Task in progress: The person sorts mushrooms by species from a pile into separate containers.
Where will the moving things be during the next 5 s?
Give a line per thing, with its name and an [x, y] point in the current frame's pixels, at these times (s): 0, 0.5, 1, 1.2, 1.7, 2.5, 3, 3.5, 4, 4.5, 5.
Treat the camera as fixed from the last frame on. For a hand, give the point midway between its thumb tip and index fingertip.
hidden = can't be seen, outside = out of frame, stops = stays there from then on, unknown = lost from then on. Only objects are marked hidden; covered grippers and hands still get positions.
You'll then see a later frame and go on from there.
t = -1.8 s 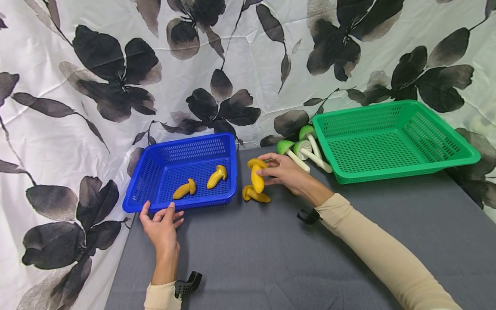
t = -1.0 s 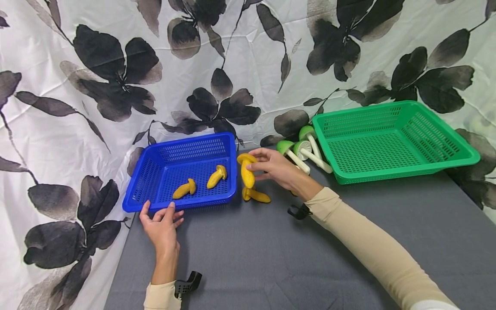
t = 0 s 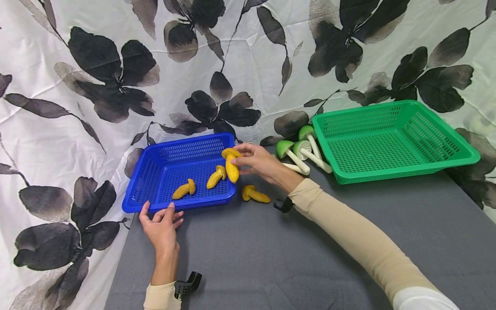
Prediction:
yellow toy mushroom: [231, 164] [226, 163] [221, 160] [221, 158] [218, 154] [217, 167] stops
right hand: [237, 155] [230, 154] [226, 152] [226, 151] [225, 147] [239, 151] [250, 154] [263, 157] [268, 163] [264, 177] [262, 180]

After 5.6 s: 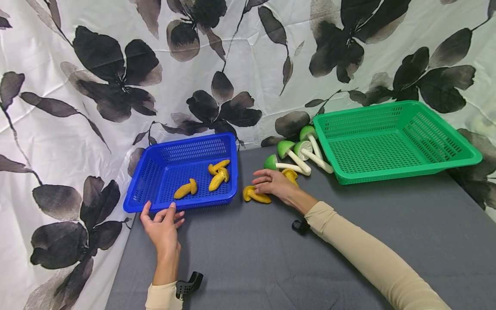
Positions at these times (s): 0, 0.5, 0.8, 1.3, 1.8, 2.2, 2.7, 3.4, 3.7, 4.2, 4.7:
yellow toy mushroom: [257, 195] [256, 197] [256, 199] [254, 201] [254, 201] [254, 197] [255, 194] [251, 182] [249, 177] [245, 172] [239, 171]
right hand: [260, 183] [258, 188] [257, 192] [255, 198] [255, 196] [256, 191] [257, 186] [254, 174] [253, 170] [249, 165] [243, 163]

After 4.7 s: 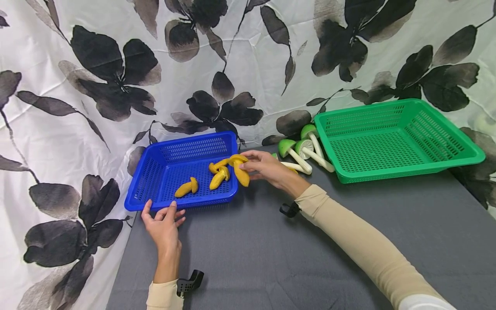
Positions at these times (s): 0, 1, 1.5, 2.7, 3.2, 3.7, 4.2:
yellow toy mushroom: [239, 170] [230, 167] [226, 165] [212, 158] [204, 161] [205, 184] [205, 184]
right hand: [244, 161] [235, 159] [231, 157] [217, 151] [215, 150] [223, 152] [234, 153]

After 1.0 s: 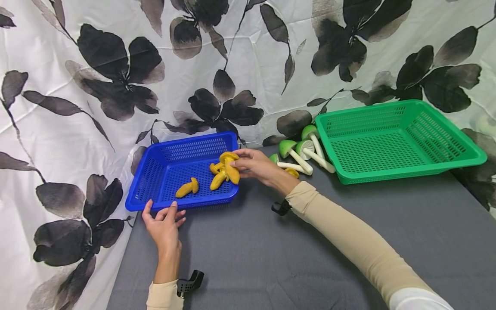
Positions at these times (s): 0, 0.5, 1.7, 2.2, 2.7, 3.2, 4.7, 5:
yellow toy mushroom: [231, 167] [227, 165] [213, 159] [205, 161] [206, 184] stops
right hand: [236, 159] [232, 157] [218, 151] [216, 150] [224, 153] [234, 154] [276, 161] [283, 164]

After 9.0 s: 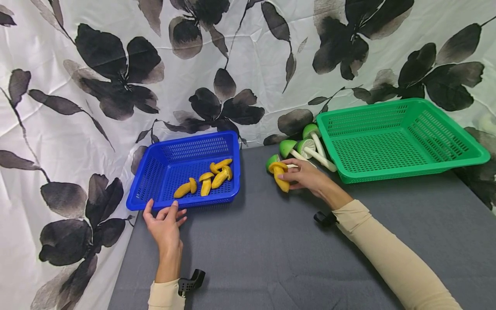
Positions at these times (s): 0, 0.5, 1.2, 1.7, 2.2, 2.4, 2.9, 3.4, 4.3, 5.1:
yellow toy mushroom: [280, 176] [272, 171] [259, 167] [247, 163] [238, 161] [235, 161] [226, 158] [219, 156] [196, 195] [196, 195]
right hand: [284, 170] [277, 165] [263, 161] [252, 158] [243, 156] [241, 156] [231, 153] [225, 151] [225, 153] [238, 155]

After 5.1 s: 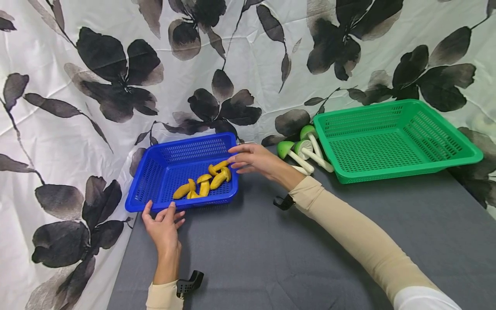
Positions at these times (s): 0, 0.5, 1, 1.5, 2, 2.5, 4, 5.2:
left hand: [165, 202] [162, 198] [179, 181] [195, 171] [214, 165] [230, 162] [268, 168] [302, 174]
right hand: [236, 155] [243, 154] [260, 156] [298, 156] [337, 156] [373, 159] [429, 164] [431, 164]

